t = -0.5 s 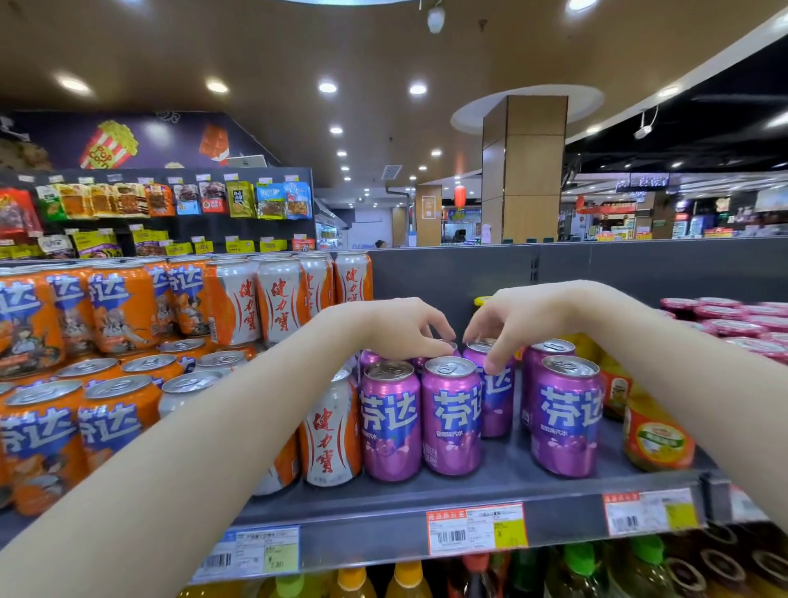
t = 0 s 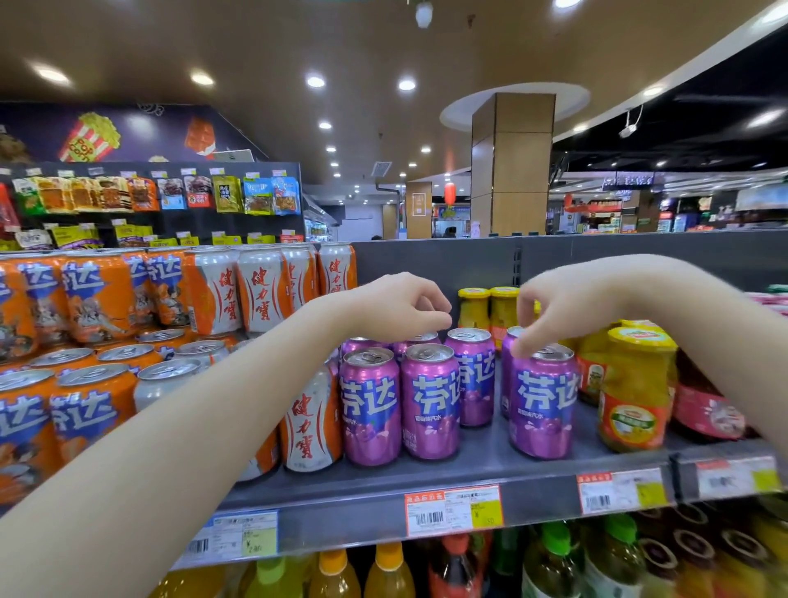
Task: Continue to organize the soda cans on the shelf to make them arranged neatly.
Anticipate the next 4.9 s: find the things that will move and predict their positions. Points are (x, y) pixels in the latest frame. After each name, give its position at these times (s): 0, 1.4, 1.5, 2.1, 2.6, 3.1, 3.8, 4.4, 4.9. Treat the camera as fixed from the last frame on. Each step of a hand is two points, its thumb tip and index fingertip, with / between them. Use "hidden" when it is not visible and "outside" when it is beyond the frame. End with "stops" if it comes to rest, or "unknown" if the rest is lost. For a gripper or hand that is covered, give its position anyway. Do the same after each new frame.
purple Fanta can: (543, 402) (489, 399) stops
purple Fanta can: (510, 369) (510, 369) (510, 369) (532, 377) (503, 306) (397, 291) (362, 325) (370, 328) (370, 328)
left hand: (450, 316)/(450, 309) (451, 322)/(449, 321) (442, 324)/(440, 321) (430, 381)/(407, 342) (401, 377)/(381, 343) (346, 323)/(341, 318) (333, 327)/(329, 321) (364, 338)/(352, 332) (389, 368)/(386, 340)
right hand: (509, 353)/(523, 331) (495, 385)/(491, 337) (497, 383)/(492, 339) (536, 373)/(509, 323) (502, 303)/(498, 270) (394, 282)/(395, 240) (367, 326)/(366, 320) (381, 318)/(376, 309) (398, 331)/(378, 323)

